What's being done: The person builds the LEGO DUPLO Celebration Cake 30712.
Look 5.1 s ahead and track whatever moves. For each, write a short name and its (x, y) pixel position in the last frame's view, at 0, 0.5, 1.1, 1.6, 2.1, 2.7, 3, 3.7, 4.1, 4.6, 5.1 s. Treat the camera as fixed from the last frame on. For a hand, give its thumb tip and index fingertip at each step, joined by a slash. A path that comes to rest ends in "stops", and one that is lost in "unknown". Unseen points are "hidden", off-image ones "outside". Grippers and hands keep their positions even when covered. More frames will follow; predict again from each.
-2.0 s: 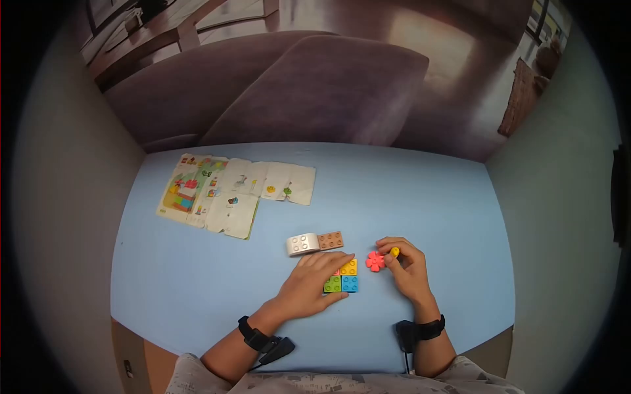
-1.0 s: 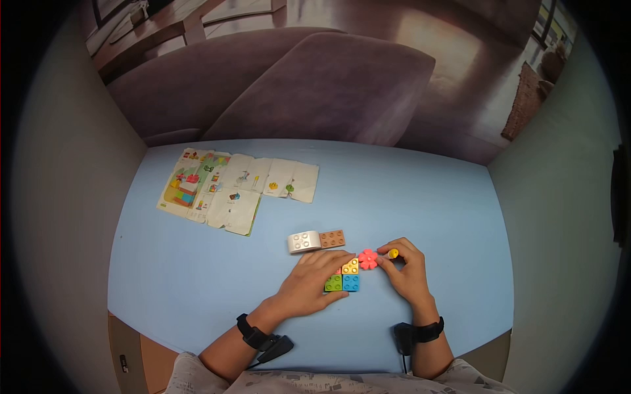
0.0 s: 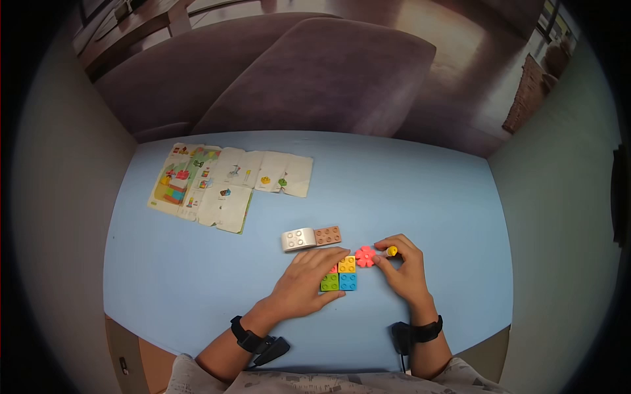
green square brick: (329, 282) (329, 282) (329, 282) (329, 282) (329, 282) (334, 290) (334, 296) (335, 273) (333, 269) stops
left hand: (343, 295)/(348, 252) (344, 297)/(347, 250) (346, 300)/(347, 251) (346, 300)/(346, 259) (343, 307)/(344, 257) (333, 301)/(346, 282) (331, 306)/(340, 292) (336, 284)/(342, 264) (336, 283)/(338, 258) (338, 279)/(339, 259) (340, 280)/(336, 260)
right hand: (374, 257)/(378, 247) (375, 257)/(380, 246) (374, 259)/(382, 242) (349, 294)/(348, 269) (352, 297)/(355, 279) (349, 302)/(351, 289) (351, 304)/(354, 291) (354, 280)/(353, 262) (352, 281)/(347, 261) (353, 277)/(350, 263) (351, 280)/(345, 255)

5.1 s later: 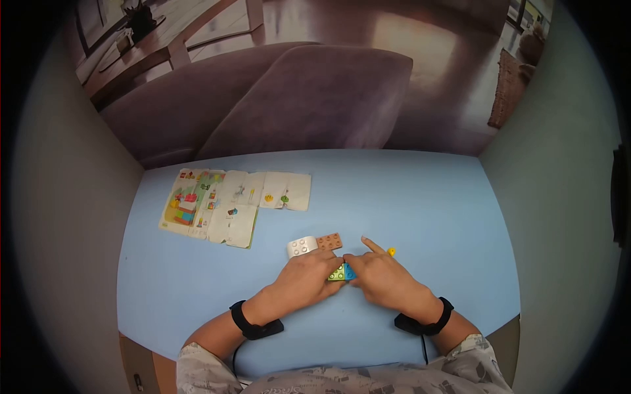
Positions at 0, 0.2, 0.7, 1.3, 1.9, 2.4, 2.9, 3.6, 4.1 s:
pink flower piece: (366, 258) (366, 258) (366, 258) (368, 267) (377, 262) (394, 263) (371, 276) stops
white curved brick: (302, 246) (302, 246) (302, 246) (302, 246) (309, 241) (335, 269) (343, 274) (345, 274) (347, 269)
brown flat plate: (328, 242) (328, 242) (328, 242) (328, 242) (327, 232) (362, 254) (383, 324) stops
left hand: (343, 283)/(338, 265) (341, 283)/(337, 264) (344, 282)/(340, 265) (321, 258)/(316, 215) (306, 253)/(304, 236) (343, 281)/(338, 258) (346, 283)/(342, 265) (342, 285)/(337, 266) (339, 284)/(332, 266)
right hand: (354, 283)/(346, 259) (356, 280)/(350, 264) (378, 275)/(369, 261) (377, 265)/(371, 262) (384, 266)/(378, 259) (371, 269)/(378, 252) (353, 288)/(361, 267) (350, 285)/(362, 266) (355, 281)/(361, 261)

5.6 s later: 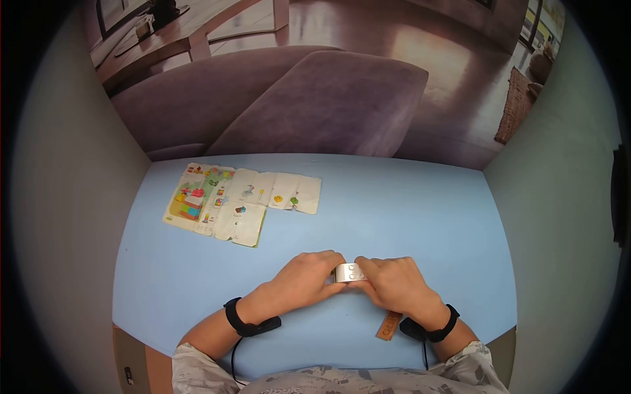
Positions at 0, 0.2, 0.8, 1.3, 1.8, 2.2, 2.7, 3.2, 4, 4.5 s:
pink flower piece: hidden hidden (376, 277) (376, 270) (376, 262) (359, 272) (329, 260) stops
white curved brick: (350, 273) (349, 274) (355, 273) (367, 277) stops
brown flat plate: hidden hidden (341, 280) (331, 264) (337, 265) stops
left hand: (348, 284)/(339, 269) (346, 287)/(340, 270) (349, 287)/(339, 269) (324, 277)/(326, 255) (346, 278)/(350, 247) (356, 288)/(361, 258) (327, 271)/(330, 248) (323, 272)/(328, 250) stops
right hand: (350, 284)/(368, 272) (348, 285)/(366, 272) (354, 281)/(366, 270) (366, 288)/(381, 273) (371, 270)/(370, 247) (351, 287)/(357, 234) (350, 291)/(350, 253) (352, 292)/(350, 261) (353, 295)/(350, 273) (353, 298)/(351, 277)

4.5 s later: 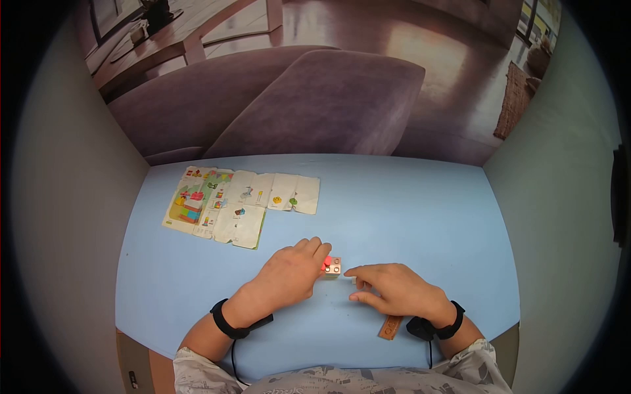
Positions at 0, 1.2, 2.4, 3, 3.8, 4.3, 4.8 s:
brown flat plate: (333, 266) (334, 264) (335, 261) (335, 262) (325, 257) (326, 256) (320, 256)
left hand: (319, 274)/(325, 251) (313, 272)/(327, 253) (320, 272)/(326, 252) (321, 269)/(328, 251) (307, 267)/(319, 246) (306, 267)/(319, 244) (331, 275)/(343, 242)
right hand: (352, 298)/(350, 277) (352, 301)/(350, 280) (352, 301)/(351, 280) (351, 302)/(350, 282) (365, 288)/(364, 266) (365, 294)/(363, 273) (361, 296)/(362, 276)

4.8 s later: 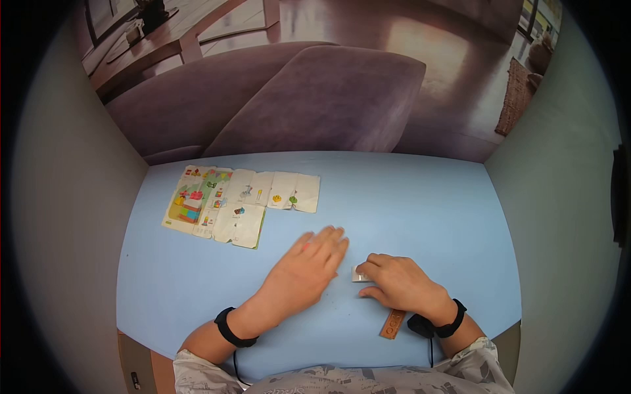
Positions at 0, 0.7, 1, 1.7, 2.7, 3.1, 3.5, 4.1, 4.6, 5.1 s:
white candle with yellow flame: (419, 282) (419, 282) (419, 282) (419, 282) (361, 297) (339, 300) (339, 302) (358, 310) (373, 316) hidden
brown flat plate: (392, 324) (392, 324) (392, 324) hidden (369, 304) (373, 312) (371, 318) (380, 311) (391, 305) (416, 292)
left hand: (333, 274)/(345, 241) (339, 301)/(352, 271) (340, 301)/(353, 270) (339, 304)/(352, 274) (358, 310)/(370, 278) (317, 324)/(327, 297) (310, 317)/(318, 303) (334, 325)/(346, 309) (348, 330)/(365, 319) (355, 336)/(356, 335)
right hand: (363, 294)/(364, 275) (391, 310)/(400, 276) (382, 339)/(388, 289) (383, 327)/(383, 296) (381, 302)/(358, 303) (374, 321)/(362, 309) (368, 329)/(359, 318) (368, 322)/(365, 310) (390, 311)/(382, 304) (396, 296)/(388, 298)

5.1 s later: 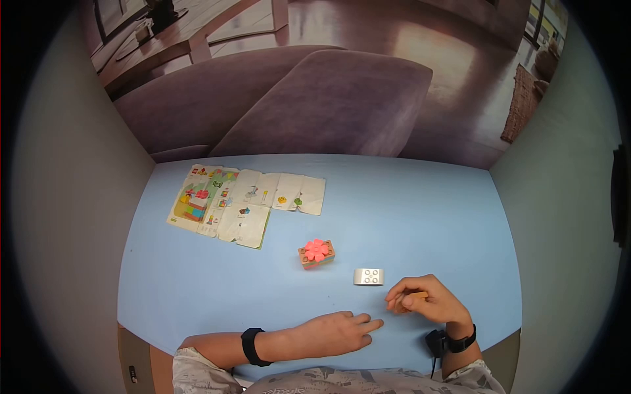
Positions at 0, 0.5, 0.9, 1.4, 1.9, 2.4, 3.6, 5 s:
pink flower piece: (317, 249) (317, 249) (317, 249) (318, 248) (323, 249) (323, 255) (373, 301) (372, 302)
brown flat plate: (417, 296) (413, 294) (409, 289) (404, 286) (406, 287) (405, 288) (393, 302) (392, 304)
left hand: (356, 338)/(357, 337) (342, 329)/(360, 321) (349, 295)/(356, 274) (324, 249)/(317, 218) (329, 258)/(313, 246) (331, 257)/(317, 246) (325, 263)/(319, 253) (310, 257)/(306, 251)
right hand: (397, 299)/(390, 302) (394, 296)/(387, 299) (387, 293)/(387, 289) (381, 289)/(384, 284) (384, 291)/(385, 287) (382, 292)/(384, 289) (367, 308)/(367, 306) (367, 310)/(371, 310)

